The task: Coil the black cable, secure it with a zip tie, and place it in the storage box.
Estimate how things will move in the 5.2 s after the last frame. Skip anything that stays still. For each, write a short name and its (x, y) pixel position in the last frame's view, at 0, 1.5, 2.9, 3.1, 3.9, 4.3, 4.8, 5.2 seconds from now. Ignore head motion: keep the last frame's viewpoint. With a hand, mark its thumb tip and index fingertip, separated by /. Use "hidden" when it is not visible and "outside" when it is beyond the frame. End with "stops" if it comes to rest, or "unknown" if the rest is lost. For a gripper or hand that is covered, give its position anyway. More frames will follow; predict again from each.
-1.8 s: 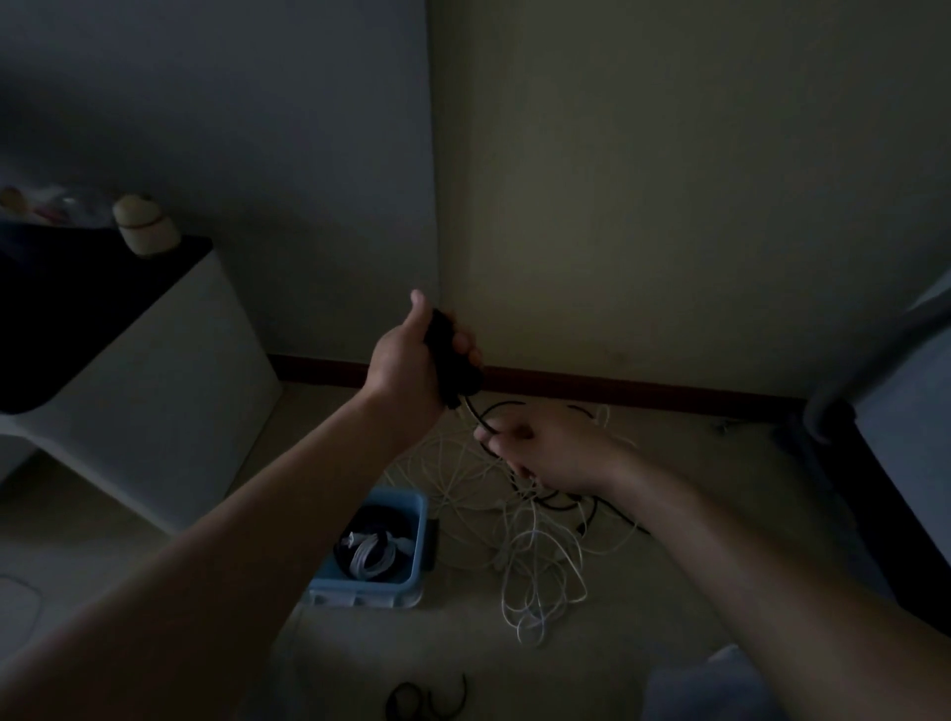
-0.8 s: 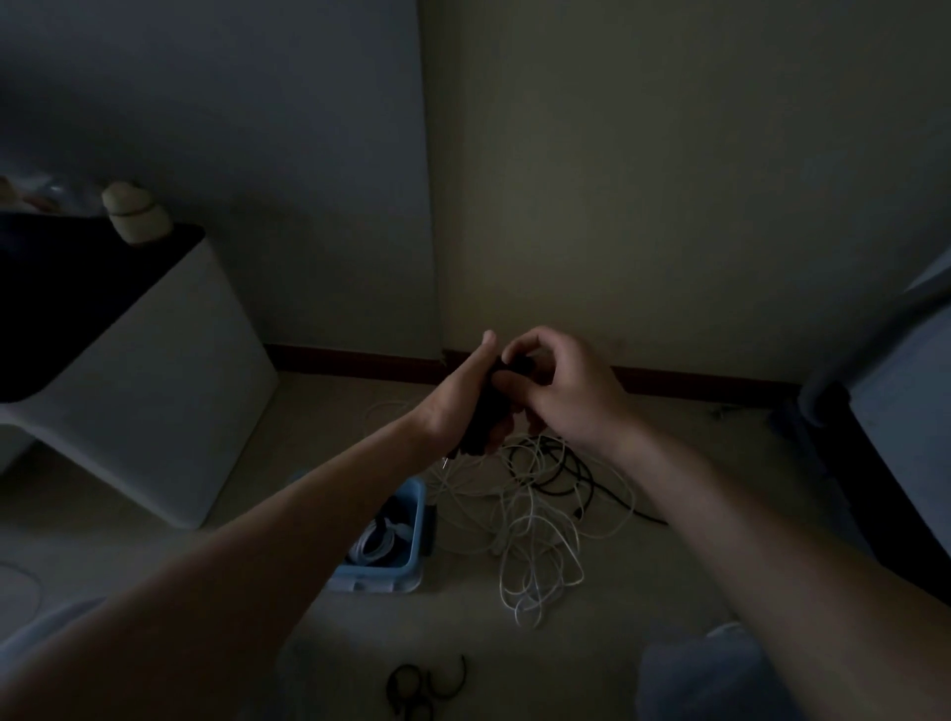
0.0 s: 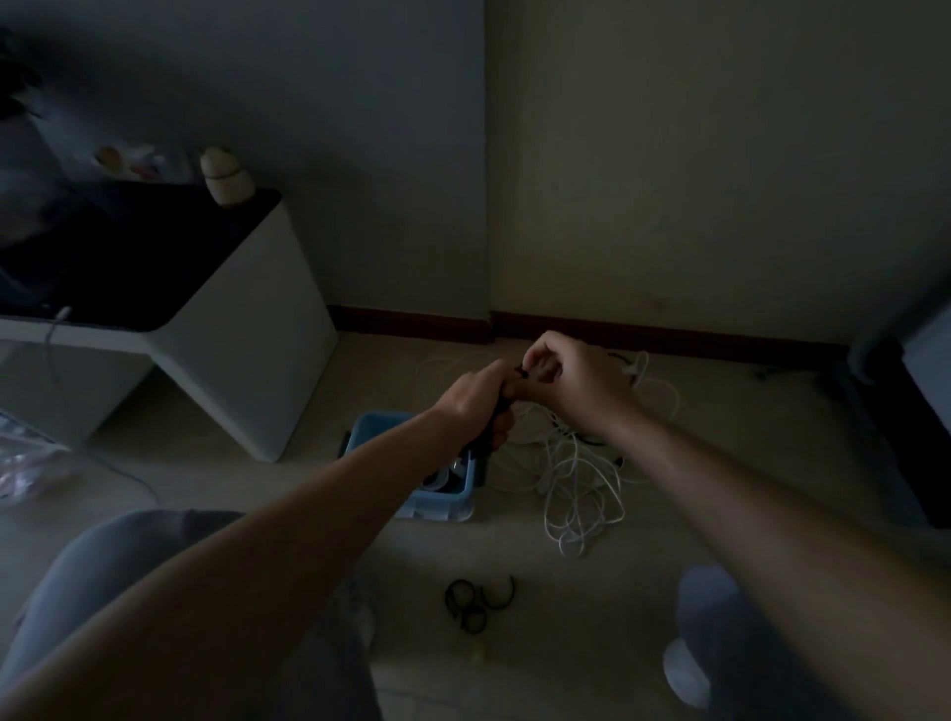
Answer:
black cable: (492, 421) (470, 523) (520, 323) (523, 321) (535, 337) (545, 330) (551, 307) (545, 327)
black zip tie: (504, 602) (497, 583) (564, 348) (564, 337) hidden hidden hidden hidden
left hand: (512, 375)/(506, 397) (488, 527)/(482, 532) (520, 276)/(550, 314) (521, 273)/(548, 308) (537, 293)/(566, 317) (526, 284)/(568, 304) (518, 306)/(527, 277) (527, 317)/(535, 301)
right hand: (498, 389)/(527, 370) (509, 575)/(518, 574) (543, 322)/(553, 327) (531, 310)/(543, 321) (535, 329)/(520, 337) (527, 311)/(514, 322) (548, 290)/(536, 306) (540, 304)/(524, 318)

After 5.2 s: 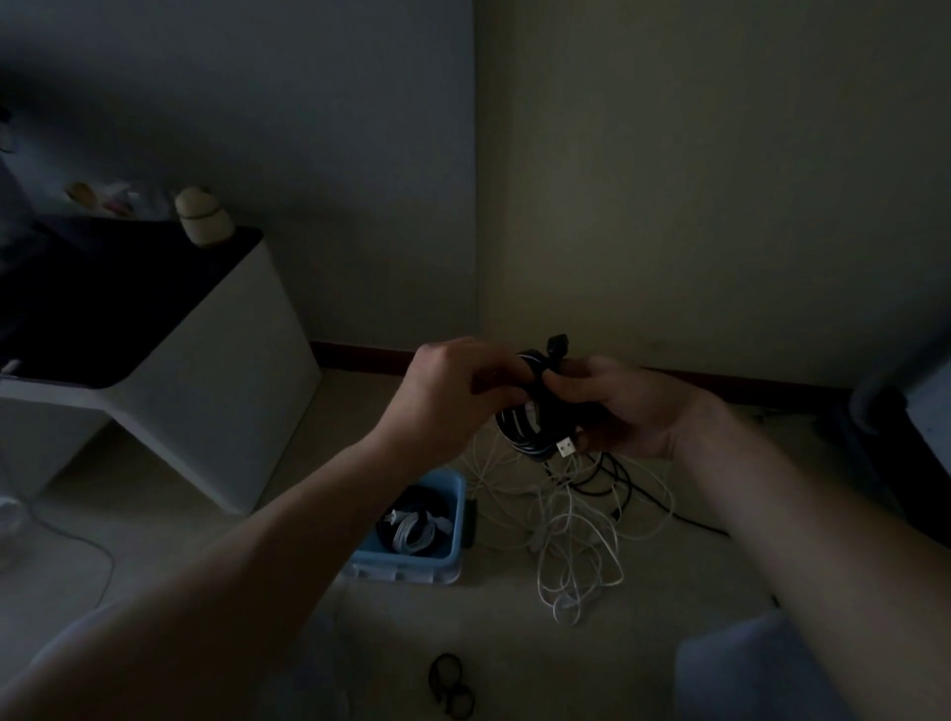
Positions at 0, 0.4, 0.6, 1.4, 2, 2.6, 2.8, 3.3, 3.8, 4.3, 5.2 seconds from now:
black cable: (538, 407) (541, 441) (540, 455) (527, 474) (517, 481) (511, 478) (512, 476) (508, 472) (504, 473) (504, 468) (497, 454)
black zip tie: hidden hidden hidden hidden (527, 401) (528, 402) (529, 402) (529, 412) (521, 415) (524, 414) (506, 395)
left hand: (518, 394)/(527, 377) (533, 398)/(535, 390) (537, 414)/(544, 400) (536, 421)/(533, 418) (536, 416)/(516, 414) (535, 425)/(522, 425) (535, 425)/(533, 424) (531, 428)/(526, 430) (522, 430)/(526, 421) (515, 417)/(516, 425) (500, 386)/(509, 402)
right hand: (533, 384)/(515, 394) (528, 428)/(520, 435) (519, 449)/(516, 444) (530, 460)/(521, 447) (530, 448)/(507, 439) (533, 433)/(512, 431) (533, 429)/(518, 426) (525, 416)/(517, 411) (513, 418)/(520, 404) (519, 414)/(523, 399) (505, 392)/(510, 376)

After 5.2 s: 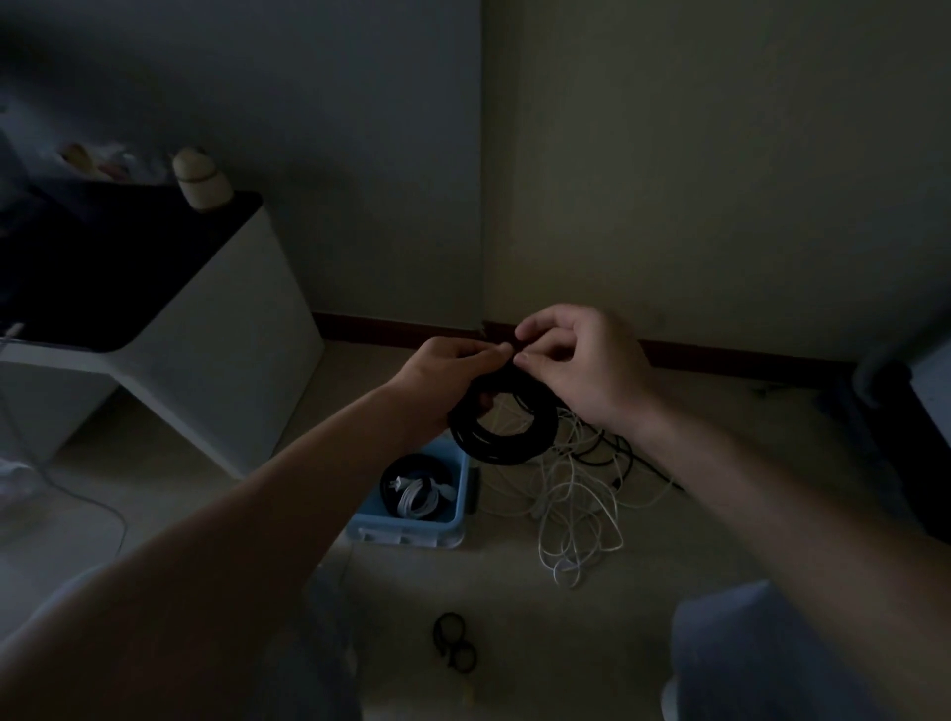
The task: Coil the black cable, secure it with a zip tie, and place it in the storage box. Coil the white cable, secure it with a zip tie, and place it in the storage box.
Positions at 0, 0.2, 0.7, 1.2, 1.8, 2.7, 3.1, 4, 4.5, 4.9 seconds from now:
black cable: (504, 416) (502, 415) (499, 414) (488, 387) (488, 383) (402, 414) (386, 475) (385, 486) (380, 494) (380, 494)
left hand: (507, 349)/(516, 366) (504, 350)/(513, 366) (508, 347)/(513, 370) (487, 323)/(490, 343) (469, 332)/(487, 346) (369, 411)/(366, 416) (354, 472)/(348, 473) (352, 490)/(361, 493) (470, 458)/(476, 469) (523, 460)/(529, 462)
right hand: (512, 355)/(518, 337) (511, 360)/(512, 350) (510, 365)/(502, 360) (499, 367)/(477, 337) (494, 347)/(482, 332) (405, 388)/(407, 379) (395, 453)/(389, 437) (390, 456)/(387, 451) (526, 440)/(516, 445) (597, 470)/(585, 464)

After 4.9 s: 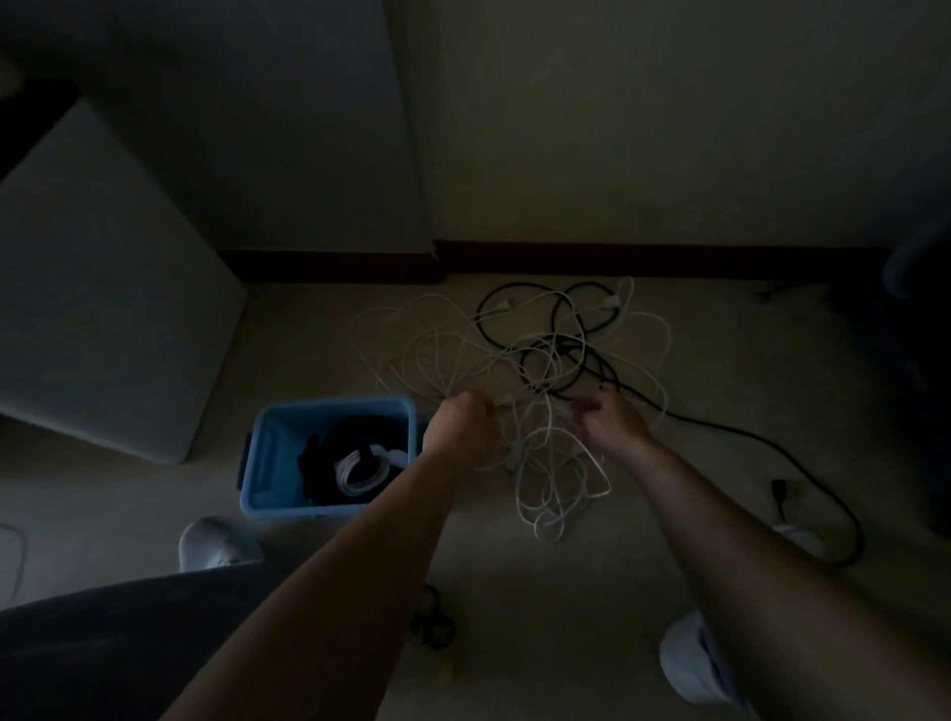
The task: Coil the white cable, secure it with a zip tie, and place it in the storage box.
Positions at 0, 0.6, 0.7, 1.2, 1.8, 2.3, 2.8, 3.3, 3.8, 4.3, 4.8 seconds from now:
white cable: (446, 354) (446, 354) (446, 354) (483, 376) (468, 378) (500, 389) (502, 297) (532, 232) (457, 268) (452, 295) (483, 309)
left hand: (483, 415)/(492, 416) (516, 441)/(503, 415) (520, 442)/(502, 419) (530, 421)/(531, 407) (517, 439)/(510, 406) (520, 399)/(534, 384) (464, 267)/(451, 236) (370, 41)/(452, 181) (415, 220)/(459, 272) (439, 282)/(506, 295) (471, 276)/(507, 317)
right hand: (576, 416)/(561, 409) (507, 416)/(498, 416) (518, 416)/(512, 415) (536, 388)/(531, 398) (559, 396)/(602, 376) (528, 402)/(521, 392) (519, 302)/(529, 322) (497, 27)/(485, 59) (442, 207)/(451, 216) (468, 193)/(487, 230) (511, 162)/(527, 168)

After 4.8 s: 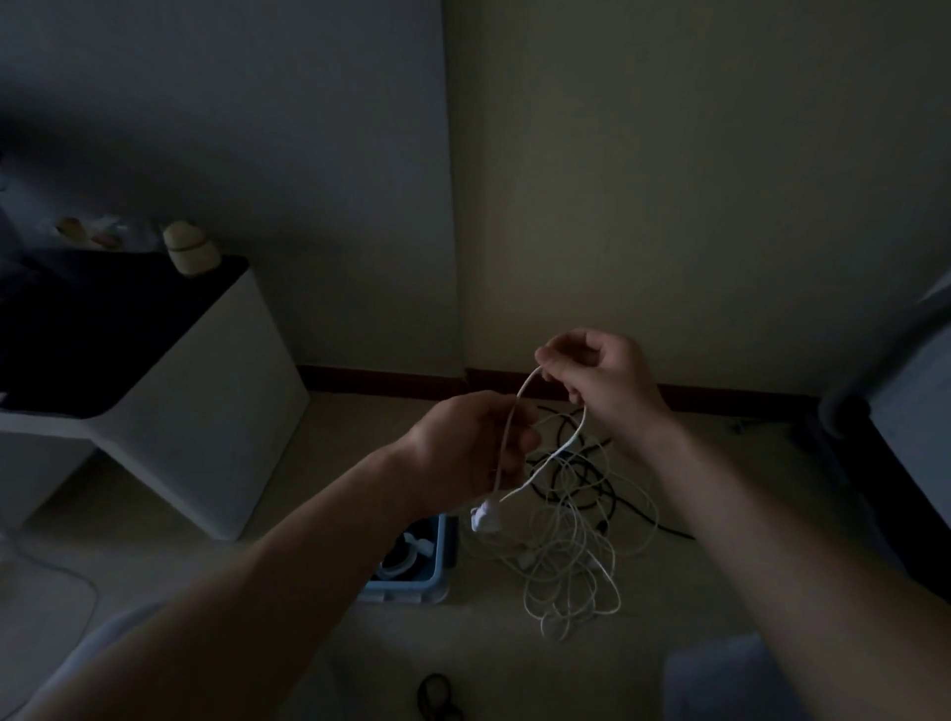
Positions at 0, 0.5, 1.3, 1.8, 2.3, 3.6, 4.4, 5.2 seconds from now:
white cable: (510, 424) (509, 409) (447, 419) (491, 446) (502, 428) (433, 405) (505, 429) (458, 390)
left hand: (517, 405)/(535, 425) (481, 344)/(500, 364) (420, 331)/(463, 331) (512, 403)/(537, 429) (517, 385)/(546, 434) (428, 341)/(455, 342) (516, 392)/(542, 451) (427, 319)/(467, 336)
right hand: (537, 352)/(545, 355) (521, 378)/(529, 429) (496, 438)/(478, 441) (504, 424)/(504, 417) (522, 388)/(572, 390) (483, 449)/(468, 450) (571, 356)/(563, 364) (520, 459)/(495, 439)

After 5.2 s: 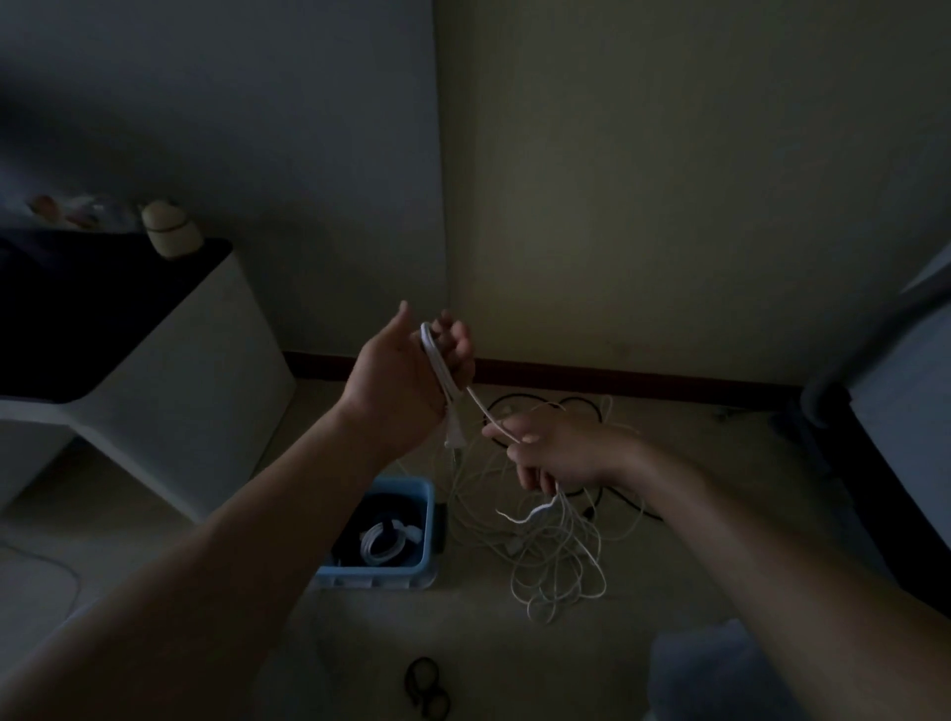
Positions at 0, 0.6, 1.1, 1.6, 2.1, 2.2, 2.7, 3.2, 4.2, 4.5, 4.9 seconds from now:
white cable: (446, 375) (436, 381) (461, 403) (498, 429) (485, 401) (469, 384) (427, 359) (477, 406) (491, 398) (480, 381) (427, 365)
left hand: (414, 303)/(454, 319) (387, 301)/(451, 314) (454, 330)/(506, 382) (522, 372)/(548, 439) (487, 339)/(490, 355) (459, 322)/(464, 333) (391, 292)/(438, 298) (485, 339)/(525, 389) (508, 360)/(513, 393) (459, 323)/(467, 340) (390, 294)/(440, 310)
right hand: (507, 445)/(482, 425) (474, 464)/(474, 474) (480, 464)/(500, 488) (532, 378)/(549, 388) (521, 374)/(549, 424) (527, 386)/(547, 426) (498, 431)/(484, 443) (496, 422)/(482, 428) (530, 369)/(539, 403) (513, 410)/(514, 436) (485, 430)/(455, 409)

